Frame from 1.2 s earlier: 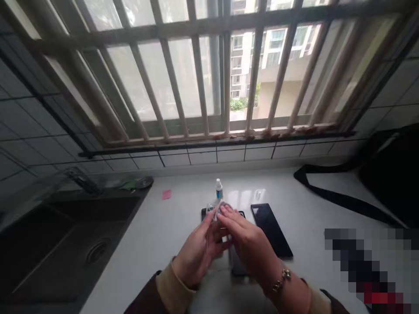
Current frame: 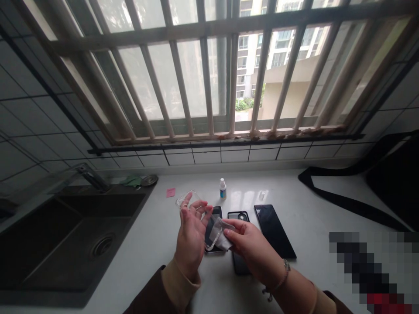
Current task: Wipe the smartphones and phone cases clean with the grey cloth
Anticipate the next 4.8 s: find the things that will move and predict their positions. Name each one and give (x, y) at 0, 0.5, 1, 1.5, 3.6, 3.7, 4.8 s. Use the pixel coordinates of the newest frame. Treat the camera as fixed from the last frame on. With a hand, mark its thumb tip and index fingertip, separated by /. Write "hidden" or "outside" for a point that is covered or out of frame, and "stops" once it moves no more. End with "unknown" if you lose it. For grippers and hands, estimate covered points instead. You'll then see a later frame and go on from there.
grey cleaning cloth: (222, 237) (234, 217) (215, 240) (223, 231) (234, 219) (238, 216) (237, 199)
clear phone case: (200, 220) (206, 222) (185, 217) (187, 221) (181, 232) stops
lilac smartphone: (213, 229) (213, 229) (213, 229) (213, 229) (215, 221) (217, 220) (235, 234)
left hand: (181, 207)/(191, 195) (192, 204)/(203, 200) (188, 199)/(184, 198) (193, 216)/(177, 206) (220, 234)/(212, 212) (222, 230)/(212, 210) (237, 238)/(235, 221)
right hand: (220, 230)/(217, 222) (235, 216)/(231, 207) (224, 246)/(212, 239) (230, 234)/(220, 225) (238, 212)/(235, 208) (242, 209)/(240, 204) (241, 221)/(230, 209)

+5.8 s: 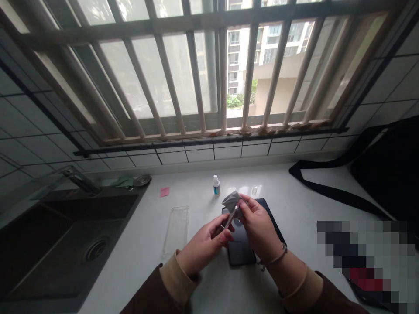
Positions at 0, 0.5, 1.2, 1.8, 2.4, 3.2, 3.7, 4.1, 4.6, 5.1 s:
grey cleaning cloth: (232, 204) (230, 211) (220, 212) (211, 213) (216, 208) (230, 197) (223, 210) (218, 221) (222, 219) (220, 222)
lilac smartphone: (228, 224) (223, 226) (221, 230) (214, 222) (214, 222) (221, 228) (214, 224) (204, 222) (199, 214) (194, 214)
left hand: (232, 231)/(237, 218) (230, 232)/(236, 213) (215, 220)/(236, 237) (205, 207)/(226, 210) (205, 207)/(224, 208) (214, 213)/(231, 222) (204, 206)/(218, 206) (190, 204)/(209, 201) (180, 202)/(200, 200) (185, 201)/(189, 198)
right hand: (239, 199)/(236, 196) (241, 218)/(230, 210) (238, 218)/(228, 201) (220, 233)/(204, 222) (228, 225)/(212, 211) (238, 208)/(230, 195) (228, 214)/(220, 203) (220, 219)/(212, 212) (220, 219)/(217, 210) (220, 217)/(216, 213)

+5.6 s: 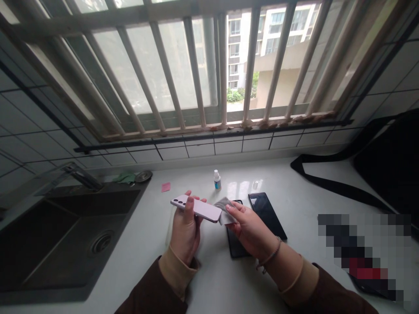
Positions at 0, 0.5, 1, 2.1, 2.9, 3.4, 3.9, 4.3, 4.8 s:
grey cleaning cloth: (226, 212) (223, 215) (215, 220) (220, 205) (211, 209) (221, 208) (215, 230) (226, 212) (211, 219)
lilac smartphone: (197, 208) (198, 209) (187, 208) (215, 238) (213, 225) (207, 211) (191, 215) (198, 217) (209, 227)
left hand: (192, 198)/(191, 193) (207, 206)/(189, 199) (202, 204)/(175, 199) (229, 217)/(229, 217) (208, 203)/(216, 201) (190, 195)/(202, 192) (172, 199)/(186, 196) (180, 196)/(197, 196) (199, 198)/(217, 202)
right hand: (225, 205)/(222, 203) (222, 209)/(217, 204) (220, 213)/(213, 210) (228, 210)/(219, 200) (223, 219)/(210, 210) (222, 208)/(215, 205) (212, 222)/(207, 220) (227, 203)/(224, 203) (223, 222)/(208, 214)

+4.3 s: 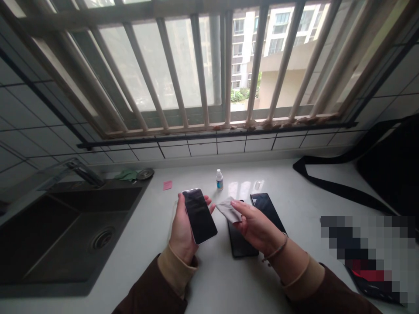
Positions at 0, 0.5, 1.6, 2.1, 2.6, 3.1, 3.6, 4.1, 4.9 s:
grey cleaning cloth: (228, 211) (213, 218) (227, 201) (210, 214) (202, 249) (239, 196) (212, 220) (223, 230) (213, 225)
lilac smartphone: (200, 215) (211, 226) (216, 236) (215, 235) (206, 222) (217, 233) (208, 222) (190, 210) (197, 214)
left hand: (183, 195)/(199, 195) (201, 197)/(219, 201) (215, 202)/(232, 213) (210, 200)/(226, 204) (192, 196)/(212, 203) (213, 200)/(232, 214) (197, 199)/(214, 201) (176, 193)/(194, 190) (182, 196)/(200, 196)
right hand: (229, 203)/(227, 202) (225, 221)/(210, 212) (232, 206)/(226, 195) (222, 225)/(205, 213) (213, 251)/(196, 256) (243, 197)/(237, 191) (222, 225)/(208, 222) (227, 218)/(219, 218) (221, 228)/(208, 223)

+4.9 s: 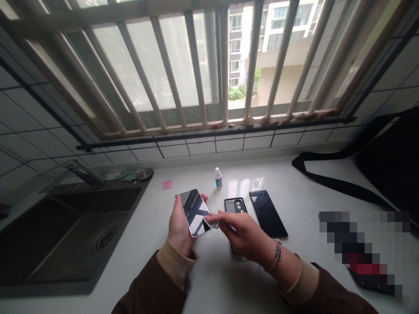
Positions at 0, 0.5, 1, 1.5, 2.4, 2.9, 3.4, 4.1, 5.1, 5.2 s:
grey cleaning cloth: (211, 223) (214, 228) (222, 222) (221, 227) (225, 221) (223, 208) (225, 204) (222, 222) stops
lilac smartphone: (196, 213) (189, 208) (197, 213) (188, 211) (198, 214) (217, 234) (216, 231) hidden (212, 220) (210, 217)
left hand: (181, 195)/(199, 194) (174, 194)/(191, 190) (181, 194)/(200, 193) (162, 203)/(186, 192) (179, 193)/(199, 193) (218, 206)/(226, 206) (212, 200)/(224, 205) unknown
right hand: (220, 225)/(207, 221) (222, 223)/(213, 222) (221, 211)/(214, 211) (219, 214)/(216, 220) (227, 212)/(222, 214) (231, 210)/(220, 200) (231, 207)/(221, 198) (221, 216)/(213, 215) (221, 214)/(219, 221) (221, 214)/(217, 220)

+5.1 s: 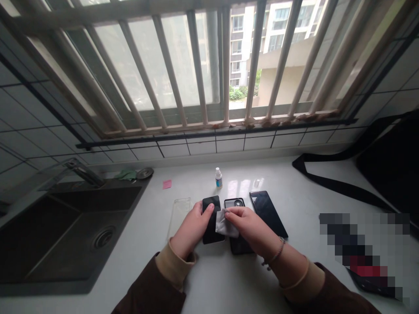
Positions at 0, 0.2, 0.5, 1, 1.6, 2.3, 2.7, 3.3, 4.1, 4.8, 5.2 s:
grey cleaning cloth: (225, 223) (223, 224) (221, 222) (222, 217) (221, 218) (221, 216) (230, 213) (238, 212) (234, 205) (230, 204) (232, 208)
lilac smartphone: (211, 220) (210, 217) (208, 211) (180, 209) (180, 211) (198, 211) (204, 212) (206, 212) (208, 212) (201, 204) (201, 204)
black-rimmed phone case: (238, 229) (238, 229) (238, 229) (238, 229) (238, 229) (238, 229) (238, 229) (237, 227) (230, 214) (219, 214) (217, 214)
left hand: (216, 204)/(213, 204) (216, 207)/(211, 204) (213, 208)/(206, 199) (188, 213)/(176, 211) (189, 216)/(176, 217) (206, 213)/(193, 213) (212, 214)/(198, 213) (215, 213)/(200, 211) (214, 213)/(202, 200) (220, 206)/(224, 199) (220, 208)/(222, 199)
right hand: (221, 214)/(219, 221) (221, 214)/(217, 220) (221, 211)/(215, 218) (222, 208)/(214, 209) (223, 208)/(214, 209) (223, 207)/(216, 210) (232, 208)/(229, 216) (243, 209)/(242, 213) (240, 199)/(231, 196) (238, 197)/(232, 196) (231, 199)/(227, 200)

